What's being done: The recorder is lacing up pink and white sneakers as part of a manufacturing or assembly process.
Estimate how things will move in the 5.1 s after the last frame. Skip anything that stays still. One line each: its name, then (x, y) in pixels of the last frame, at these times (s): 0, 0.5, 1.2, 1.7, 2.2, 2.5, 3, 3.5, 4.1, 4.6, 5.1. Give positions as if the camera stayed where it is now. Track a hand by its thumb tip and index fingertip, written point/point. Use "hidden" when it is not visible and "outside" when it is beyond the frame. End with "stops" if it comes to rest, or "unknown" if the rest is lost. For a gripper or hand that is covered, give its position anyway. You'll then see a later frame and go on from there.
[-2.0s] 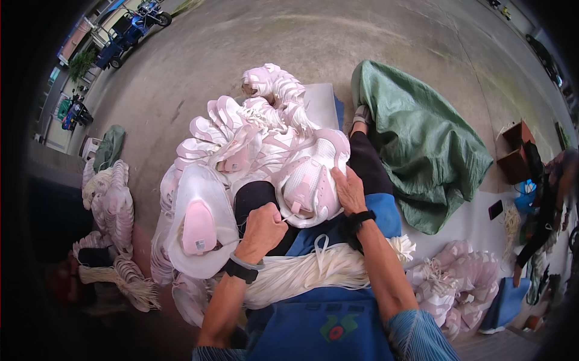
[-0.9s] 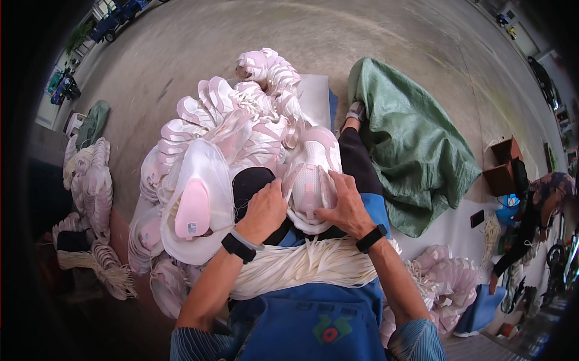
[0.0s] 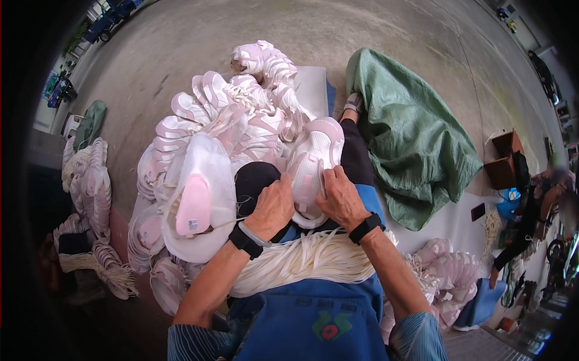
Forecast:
white shoelace: hidden hidden hidden (392, 240) (406, 240) (431, 251) (521, 221) (306, 206) (327, 199) (321, 200) (316, 193)
left hand: (287, 192)/(285, 185) (288, 193)/(287, 187) (358, 253)/(370, 226) (367, 274)/(386, 245) (363, 271)/(384, 246) (362, 270)/(380, 246) (371, 246)/(379, 236) (243, 155)/(256, 153) (280, 170)/(297, 178) (316, 212)/(323, 222) (305, 200)/(313, 205)
right hand: (325, 192)/(327, 177) (326, 192)/(330, 177) (396, 241)/(391, 236) (395, 242)/(392, 237) (426, 239)/(426, 233) (488, 254)/(488, 261) (503, 205)/(494, 205) (376, 231)/(372, 238) (383, 176)/(378, 175) (326, 181)/(318, 190) (321, 202)/(331, 195)

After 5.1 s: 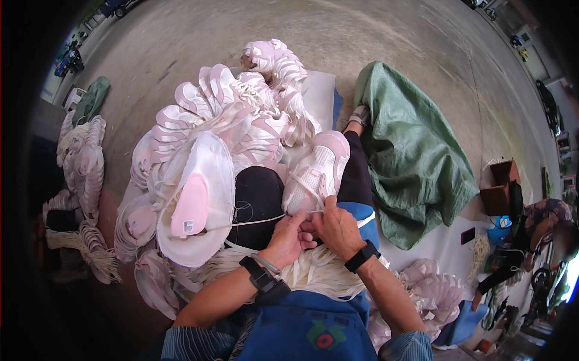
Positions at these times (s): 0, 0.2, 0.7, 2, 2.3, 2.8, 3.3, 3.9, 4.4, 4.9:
white shoelace: (314, 206) (316, 203) (311, 206) (319, 220) (320, 221) stops
left hand: (302, 211)/(309, 217) (297, 211)/(302, 220) (305, 213)/(318, 219) (304, 174)/(294, 171) (308, 175)/(300, 168) (305, 176)/(297, 166) (306, 175)/(305, 171) (310, 182)/(306, 173) stops
right hand: (318, 215)/(329, 209) (323, 217)/(332, 212) (318, 208)/(315, 214) (330, 181)/(331, 179) (327, 179)/(330, 179) (328, 181)/(330, 179) (330, 180)/(332, 180) (329, 182)/(332, 180) (331, 183)/(335, 184) (334, 187)/(336, 183)

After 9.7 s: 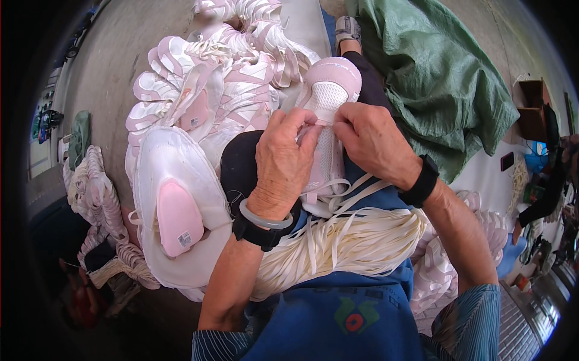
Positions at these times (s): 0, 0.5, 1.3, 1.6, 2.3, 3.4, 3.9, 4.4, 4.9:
pink and white sneaker upper: (326, 137) (325, 136) (319, 137) (318, 133) (311, 122) (292, 186) stops
white shoelace: (342, 186) (343, 184) (339, 185) (339, 187) (296, 183) (309, 137) (306, 186) (167, 197) (176, 238)
left hand: (315, 129)/(309, 120) (314, 128)/(309, 117) (307, 127)/(305, 117) (305, 127)/(303, 119) (272, 129)/(268, 134) (280, 178)/(286, 169) (283, 179)/(299, 177) unknown
right hand: (340, 128)/(341, 123) (336, 128)/(337, 122) (336, 126)/(339, 122) (338, 129)/(342, 122) (291, 138)/(285, 126) (287, 172)/(280, 164) (304, 144)/(304, 145) (360, 152)/(361, 142) (294, 238)/(284, 209)

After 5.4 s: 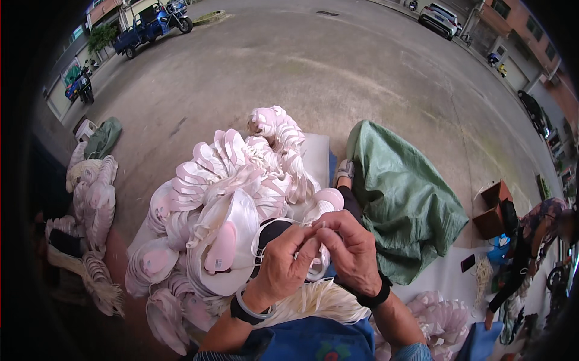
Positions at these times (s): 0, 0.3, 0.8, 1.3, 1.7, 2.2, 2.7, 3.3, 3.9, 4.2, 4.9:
pink and white sneaker upper: (321, 209) (321, 209) (321, 209) (322, 227) (320, 226) (317, 226) (317, 226) (329, 214) (322, 215) (322, 222) (320, 228)
white shoelace: (288, 222) (316, 254) (349, 224) (316, 223) (314, 222) (314, 223) (317, 224) (348, 222) (352, 225) (349, 224) (326, 223)
left hand: (317, 240)/(318, 235) (233, 226)/(243, 226) (294, 227)/(295, 229) (298, 225)/(293, 230) (300, 217)/(297, 218) (302, 217)/(299, 219) (306, 218)/(304, 219) (306, 233)/(305, 215) (299, 228)/(302, 214) (296, 231)/(301, 224) (309, 231)/(307, 220)
right hand: (319, 234)/(319, 225) (442, 229)/(433, 227) (402, 234)/(400, 230) (333, 229)/(331, 230) (329, 230)/(331, 231) (331, 227)/(332, 231) (332, 227)/(333, 231) (317, 243)/(329, 235) (317, 233)/(319, 230) (320, 238)/(319, 234) (328, 239)/(327, 233)

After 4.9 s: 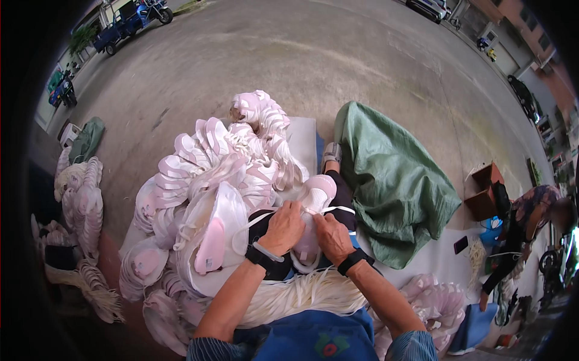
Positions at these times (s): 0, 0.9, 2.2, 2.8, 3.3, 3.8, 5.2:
pink and white sneaker upper: (311, 218) (311, 214) (311, 207) (309, 221) stops
white shoelace: (317, 211) (320, 212) (328, 211) (343, 205) (313, 213) (401, 262) (355, 235)
left hand: (299, 220)/(297, 208) (302, 221)/(301, 204) (297, 215)/(298, 210) (301, 190)/(297, 180) (314, 198)/(308, 191) (307, 193)/(300, 191) (295, 211)/(289, 208)
right hand: (320, 228)/(318, 222) (310, 225)/(310, 224) (301, 218)/(308, 219) (311, 206)/(311, 202) (319, 215)/(323, 231) (546, 298)/(547, 295) (316, 242)/(323, 239)

